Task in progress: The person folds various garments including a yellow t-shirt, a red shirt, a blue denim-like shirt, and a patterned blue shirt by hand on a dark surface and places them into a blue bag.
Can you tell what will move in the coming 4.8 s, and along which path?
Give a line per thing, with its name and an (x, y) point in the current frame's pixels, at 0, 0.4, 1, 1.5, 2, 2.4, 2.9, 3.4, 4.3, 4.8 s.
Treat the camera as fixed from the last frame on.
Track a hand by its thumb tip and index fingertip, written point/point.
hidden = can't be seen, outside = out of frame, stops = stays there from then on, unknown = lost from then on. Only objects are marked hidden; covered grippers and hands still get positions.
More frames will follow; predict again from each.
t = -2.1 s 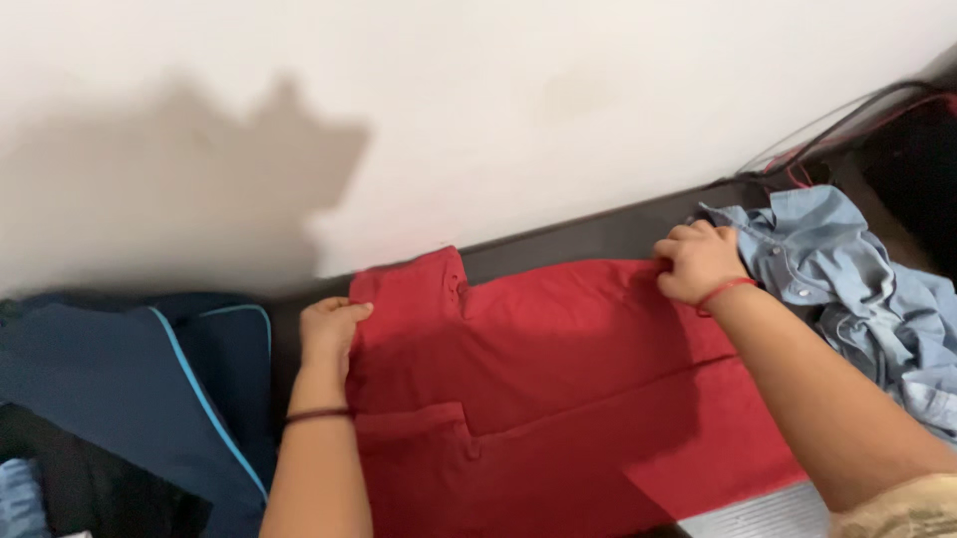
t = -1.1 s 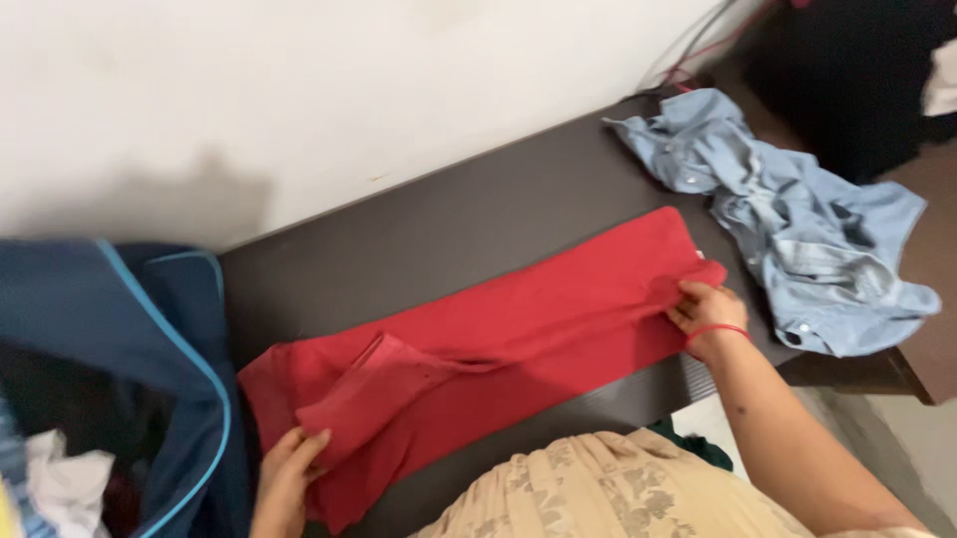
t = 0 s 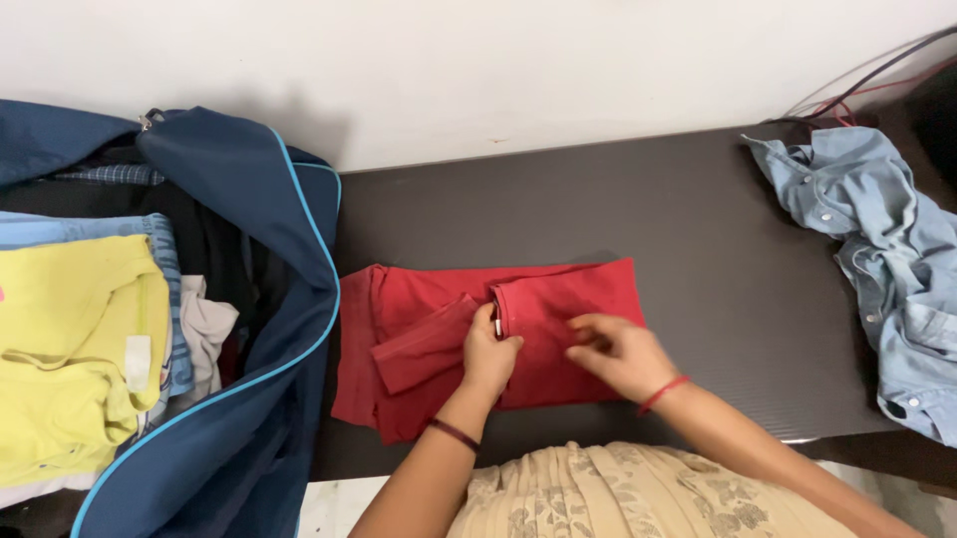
red collared shirt: (486, 341) (491, 337) (472, 353) (499, 349) (484, 295) (486, 311) (455, 345) outside outside outside
yellow printed t-shirt: (75, 356) (75, 356) (75, 356) (75, 356) (75, 356) (75, 356) (75, 356) (75, 356) (75, 356) (2, 389)
blue duffel bag: (165, 321) (165, 321) (165, 321) (165, 321) (165, 321) (165, 321) (165, 321) (165, 321) (71, 373) (2, 400)
left hand: (528, 330)/(513, 300) (540, 335)/(515, 288) (442, 375)/(429, 350) (459, 353)/(415, 341) (414, 340)/(408, 314) (430, 342)/(431, 338) (441, 386)/(391, 337) outside outside outside
right hand: (576, 357)/(575, 322) (625, 347)/(642, 311) (482, 381)/(471, 324) (549, 317)/(564, 278) (591, 319)/(566, 295) (557, 305)/(563, 280) (532, 348)/(492, 309) (90, 394)/(63, 267) (83, 473)/outside outside

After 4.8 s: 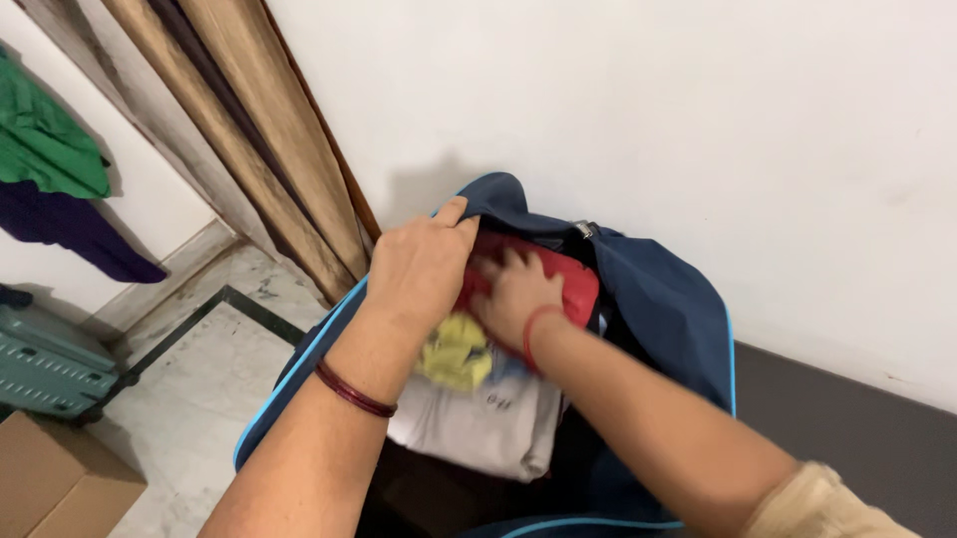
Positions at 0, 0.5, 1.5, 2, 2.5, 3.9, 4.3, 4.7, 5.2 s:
red collared shirt: (546, 281) (506, 266) (545, 252) stops
yellow printed t-shirt: (453, 353) (467, 333) (458, 256) (448, 241) (435, 237) hidden hidden hidden hidden
blue duffel bag: (486, 374) (471, 367) (704, 429) stops
left hand: (450, 243)/(466, 221) (407, 296)/(430, 225) (470, 348)/(437, 288) (535, 290)/(522, 240) (505, 274)/(478, 235) outside outside (831, 501)/(833, 470) outside
right hand: (478, 305)/(479, 261) (496, 327)/(507, 249) (485, 391)/(495, 328) (487, 421)/(503, 346) (492, 452)/(493, 379) outside outside outside outside

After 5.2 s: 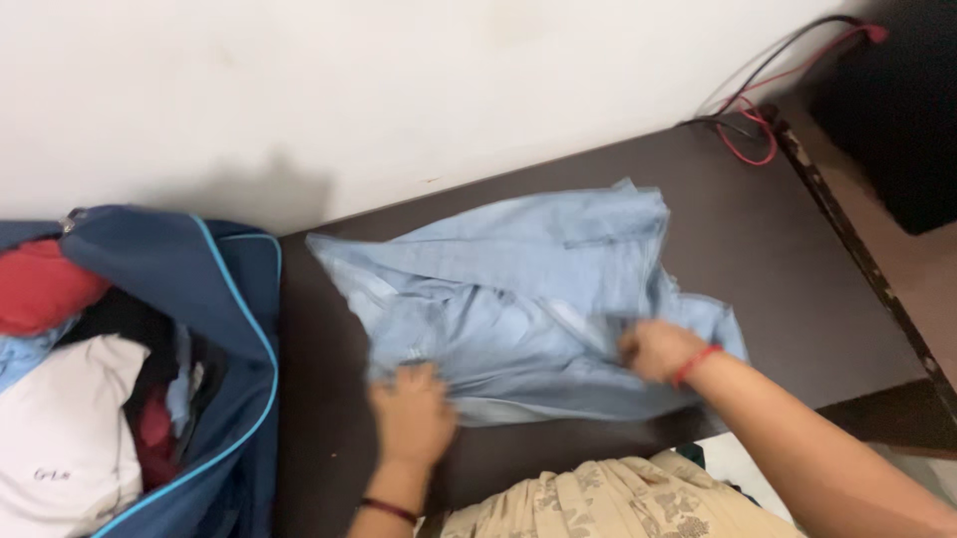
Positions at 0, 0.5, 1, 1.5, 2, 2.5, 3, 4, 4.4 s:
light blue denim shirt: (523, 306) (477, 360) (488, 344) (488, 323) (501, 298) (510, 296) (504, 293) (522, 326) (522, 330)
left hand: (443, 407)/(437, 392) (359, 380)/(347, 359) (325, 351)/(308, 326) (342, 341)/(305, 310) (400, 395)/(352, 397) (378, 408)/(361, 414) (397, 429)/(409, 415) (423, 459)/(407, 468) (438, 532)/(440, 525)
right hand: (631, 365)/(629, 359) (571, 375)/(564, 341) (634, 174)/(639, 153) (645, 209)/(653, 193) (681, 303)/(725, 268) (701, 320)/(712, 306) (707, 299)/(702, 302) (755, 356)/(751, 354) (759, 380)/(756, 385)

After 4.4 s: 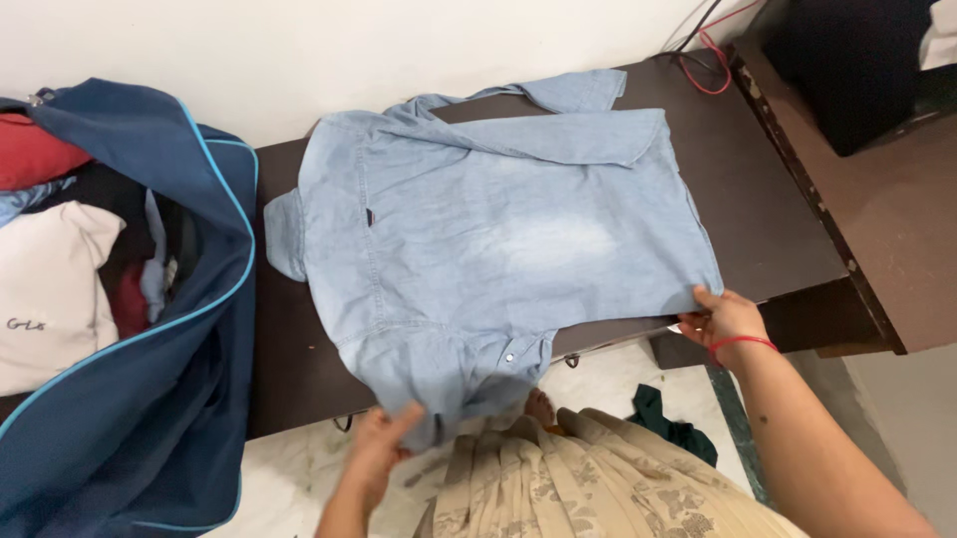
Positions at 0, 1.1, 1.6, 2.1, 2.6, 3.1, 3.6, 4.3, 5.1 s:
light blue denim shirt: (493, 239) (489, 247) (494, 254) (483, 226) (483, 225) (493, 218) (483, 220) (508, 199) (496, 204)
left hand: (410, 419)/(412, 416) (336, 397)/(341, 395) (348, 394)/(351, 395) (316, 296)/(339, 292) (325, 297)/(332, 305) (328, 299)/(333, 311) (318, 296)/(336, 302) (415, 275)/(393, 239) (433, 289)/(412, 247)
right hand: (700, 286)/(698, 292) (688, 295)/(690, 293) (717, 316)/(722, 323) (700, 215)/(683, 222) (626, 163)/(629, 182) (676, 210)/(697, 194) (666, 226)/(688, 192) (543, 244)/(527, 233) (620, 191)/(607, 190)

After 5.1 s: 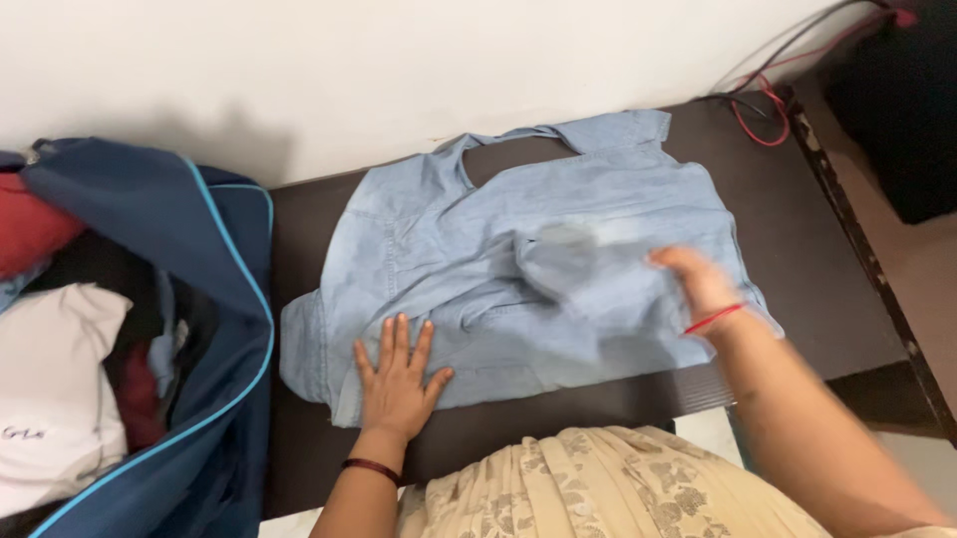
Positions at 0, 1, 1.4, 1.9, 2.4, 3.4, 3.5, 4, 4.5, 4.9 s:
light blue denim shirt: (523, 276) (528, 285) (520, 283) (522, 288) (522, 294) (510, 287) (510, 290) (512, 323) (517, 333) (517, 334)
left hand: (452, 370)/(429, 322) (451, 366)/(417, 325) (437, 360)/(405, 322) (365, 354)/(364, 345) (435, 365)/(425, 333) (365, 215)/(340, 209) (353, 212)/(337, 214) (362, 342)/(360, 335) (370, 347)/(358, 342) (395, 346)/(400, 336)
right hand: (665, 269)/(649, 264) (766, 262)/(750, 250) (716, 277)/(727, 278) (767, 276)/(747, 247) (660, 306)/(673, 273) (589, 176)/(575, 163) (596, 171)/(591, 165) (665, 287)/(656, 275) (693, 312)/(687, 302) (470, 254)/(463, 281)

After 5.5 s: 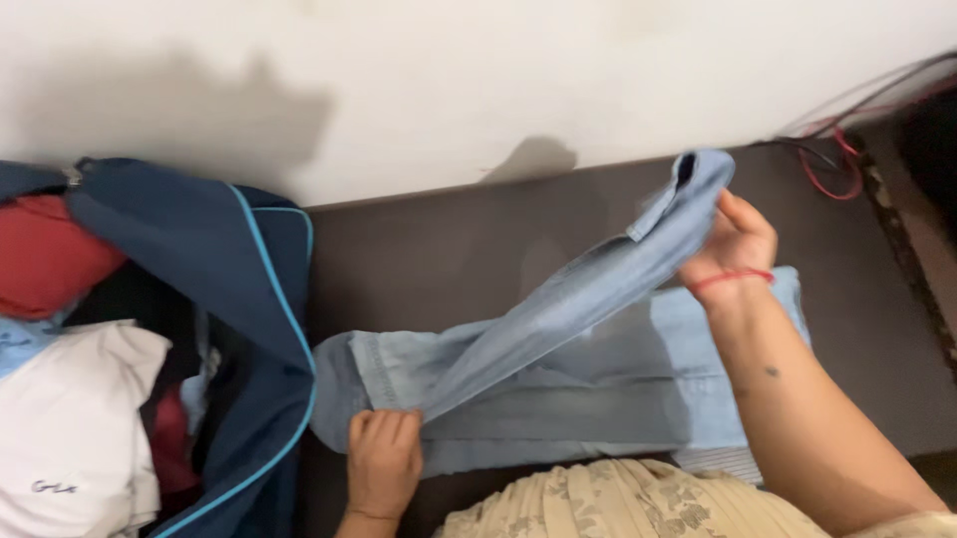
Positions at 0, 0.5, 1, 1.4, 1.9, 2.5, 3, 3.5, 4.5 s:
light blue denim shirt: (561, 374) (548, 363) (553, 364) (493, 365) (453, 377) (548, 354) (547, 362) (459, 395) outside
left hand: (416, 430)/(421, 415) (410, 420)/(415, 402) (463, 413)/(472, 398) (553, 364)/(553, 345) (372, 402)/(335, 366) (447, 407)/(400, 382) (504, 404)/(486, 384) (425, 479)/(398, 435) outside
right hand: (722, 198)/(693, 179) (770, 336)/(760, 332) (758, 346)/(763, 338) (581, 433)/(571, 389) (582, 372)/(582, 353) (655, 339)/(635, 320) (611, 361)/(607, 327) (543, 381)/(513, 340) (15, 442)/outside

